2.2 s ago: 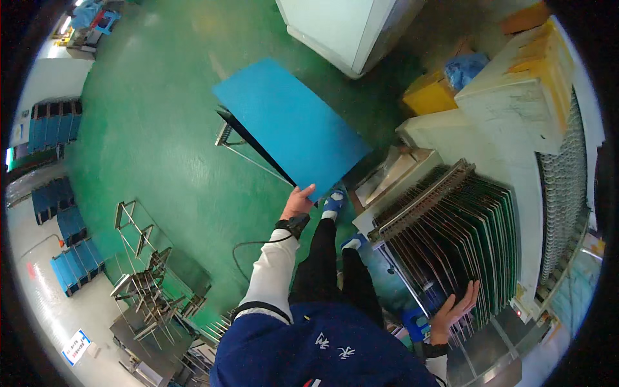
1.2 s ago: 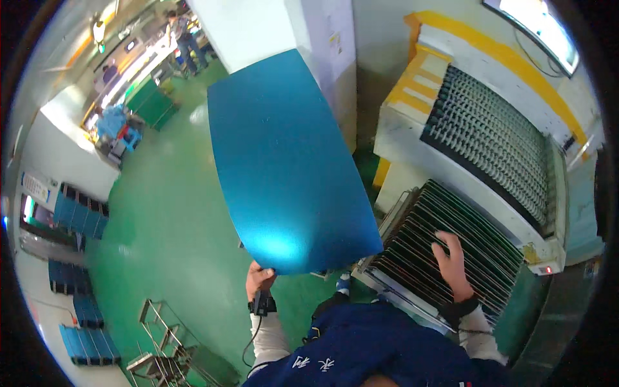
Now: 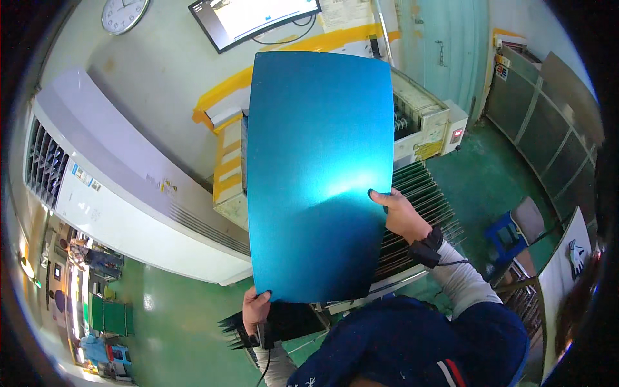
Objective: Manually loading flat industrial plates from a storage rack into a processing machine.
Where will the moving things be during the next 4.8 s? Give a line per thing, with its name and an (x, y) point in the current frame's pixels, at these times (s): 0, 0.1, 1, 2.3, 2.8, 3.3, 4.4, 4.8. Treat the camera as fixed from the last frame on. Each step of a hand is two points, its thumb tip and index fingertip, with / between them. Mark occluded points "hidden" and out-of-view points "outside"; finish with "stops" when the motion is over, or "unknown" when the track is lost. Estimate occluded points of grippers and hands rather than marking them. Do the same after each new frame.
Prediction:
large blue rectangular plate: (321, 174) (321, 173) (319, 215) (379, 177) (393, 149) (301, 137) (273, 165) (277, 172)
left hand: (268, 294)/(269, 284) (266, 294)/(265, 284) (247, 317)/(243, 298) (279, 289)/(287, 277) (258, 281)/(253, 275) (223, 276)/(219, 263) (234, 302)/(231, 292) (231, 300)/(231, 294)
right hand: (372, 197)/(364, 193) (372, 194)/(364, 192) (352, 171)/(335, 176) (395, 178)/(371, 156) (401, 157)/(385, 132) (371, 155)/(363, 147) (343, 196)/(338, 191) (340, 196)/(332, 190)

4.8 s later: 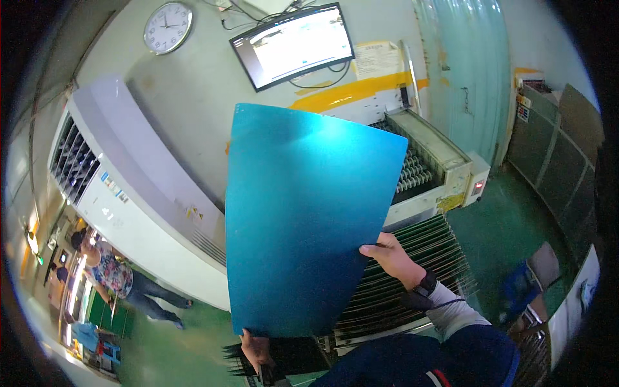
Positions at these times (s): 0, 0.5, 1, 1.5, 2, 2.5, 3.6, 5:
large blue rectangular plate: (305, 218) (301, 223) (291, 226) (304, 218) (340, 205) (346, 159) stops
small blue rectangular plate: hidden hidden (219, 336) (219, 336) (219, 336) (219, 336) (226, 325) (307, 249)
pink paper sheet: hidden (215, 333) (215, 333) (215, 333) (215, 333) (215, 333) (219, 322) (346, 267)
left hand: (242, 329)/(242, 324) (239, 327)/(245, 319) (237, 328)/(246, 327) (241, 327)/(243, 319) (257, 335)/(261, 327) (283, 344)/(288, 338) (253, 360)/(248, 353) (330, 315)/(328, 306)
right hand: (362, 249)/(355, 242) (360, 251)/(353, 242) (354, 257)/(346, 251) (360, 242)/(356, 239) (395, 203)/(397, 209) (379, 178)/(377, 183) (345, 213)/(346, 208) (409, 266)/(408, 270)

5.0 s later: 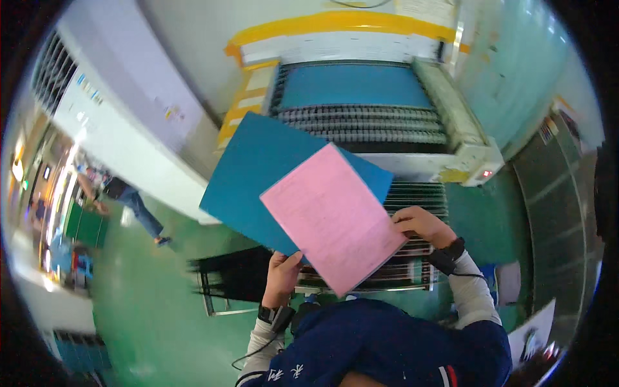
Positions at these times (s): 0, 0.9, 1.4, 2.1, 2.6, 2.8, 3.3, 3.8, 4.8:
small blue rectangular plate: (290, 184) (370, 199) (388, 192) (432, 204) (398, 201) (389, 196) (376, 189) (353, 185) (345, 183)
pink paper sheet: (333, 218) (507, 344) (499, 356) (510, 346) stops
left hand: (298, 255)/(298, 245) (313, 220)/(315, 216) (328, 223)/(329, 221) (364, 230)/(371, 232) (339, 226)/(345, 228) (317, 222)/(323, 221) (317, 228)/(320, 227) (321, 227)/(324, 224) (323, 226)/(327, 222)
right hand: (394, 226)/(392, 229) (473, 354)/(474, 355) (475, 357)/(473, 359) (438, 236)/(426, 235) (410, 230)/(405, 227) (414, 229)/(409, 226) (414, 229)/(411, 226) (416, 226)/(415, 226) (418, 225)/(416, 224)

